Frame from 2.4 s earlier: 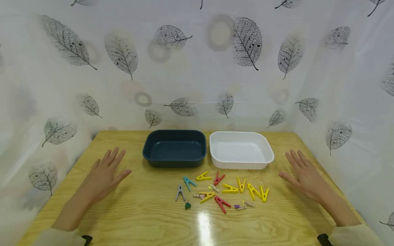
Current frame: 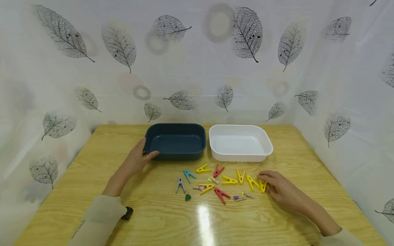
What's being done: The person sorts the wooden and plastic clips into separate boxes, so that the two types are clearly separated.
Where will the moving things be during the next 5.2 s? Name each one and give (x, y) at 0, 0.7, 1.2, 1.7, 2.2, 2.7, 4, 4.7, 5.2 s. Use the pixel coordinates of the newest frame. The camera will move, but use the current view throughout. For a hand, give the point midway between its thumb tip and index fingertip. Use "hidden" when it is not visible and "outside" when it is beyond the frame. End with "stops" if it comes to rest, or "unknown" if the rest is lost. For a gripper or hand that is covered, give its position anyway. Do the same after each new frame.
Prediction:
yellow plastic clothespin: (263, 186) (263, 187) (266, 186) (268, 181) (263, 172) (250, 163) (206, 135) (193, 128) (189, 135)
right hand: (262, 182) (262, 181) (267, 183) (271, 182) (266, 174) (253, 165) (208, 137) (195, 130) (190, 126)

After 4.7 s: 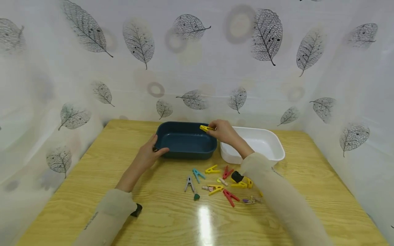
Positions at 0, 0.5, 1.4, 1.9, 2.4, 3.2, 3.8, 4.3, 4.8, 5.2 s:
yellow plastic clothespin: (206, 128) (200, 135) (202, 140) stops
right hand: (207, 130) (202, 126) (224, 135) (245, 146) (262, 157) (272, 172) (270, 179) (263, 188) stops

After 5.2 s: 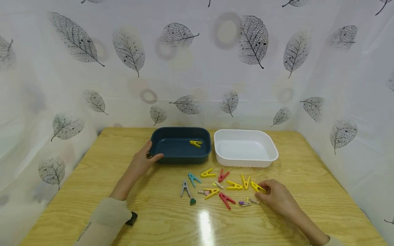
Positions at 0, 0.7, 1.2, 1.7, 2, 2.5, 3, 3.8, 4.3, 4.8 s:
yellow plastic clothespin: (257, 187) (259, 188) (261, 185) (254, 173) (251, 168) (243, 158) (233, 152) (213, 142) (203, 139) (193, 137)
right hand: (256, 192) (259, 192) (260, 188) (254, 177) (250, 171) (243, 162) (233, 155) (213, 145) (202, 142) (192, 139)

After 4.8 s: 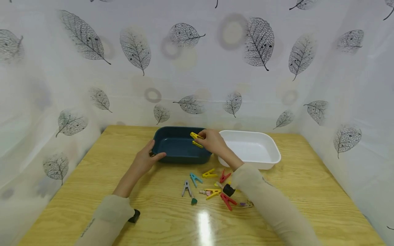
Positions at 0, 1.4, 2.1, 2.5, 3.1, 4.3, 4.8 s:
yellow plastic clothespin: (196, 137) (184, 144) stops
right hand: (195, 139) (183, 131) (191, 134) (199, 137) (214, 144) (243, 162) (252, 169)

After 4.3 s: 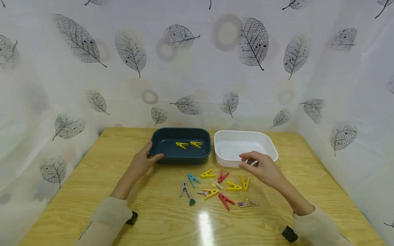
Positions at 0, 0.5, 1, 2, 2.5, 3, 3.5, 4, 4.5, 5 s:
yellow plastic clothespin: (246, 184) (246, 184) (246, 184) (245, 184) (244, 185) (245, 188) (246, 188) (248, 186) (241, 177) (232, 167)
right hand: (240, 162) (249, 168) (250, 176) (246, 177) (244, 178) (245, 185) (245, 187) (249, 187) (243, 180) (234, 171)

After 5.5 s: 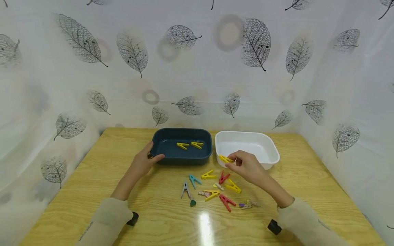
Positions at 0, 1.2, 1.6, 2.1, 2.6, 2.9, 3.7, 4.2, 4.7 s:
yellow plastic clothespin: (225, 159) (197, 146) (189, 144) (179, 142) (174, 140) (175, 152) stops
right hand: (226, 164) (198, 149) (189, 147) (179, 145) (174, 143) (173, 143) (177, 144) (186, 148) (201, 154)

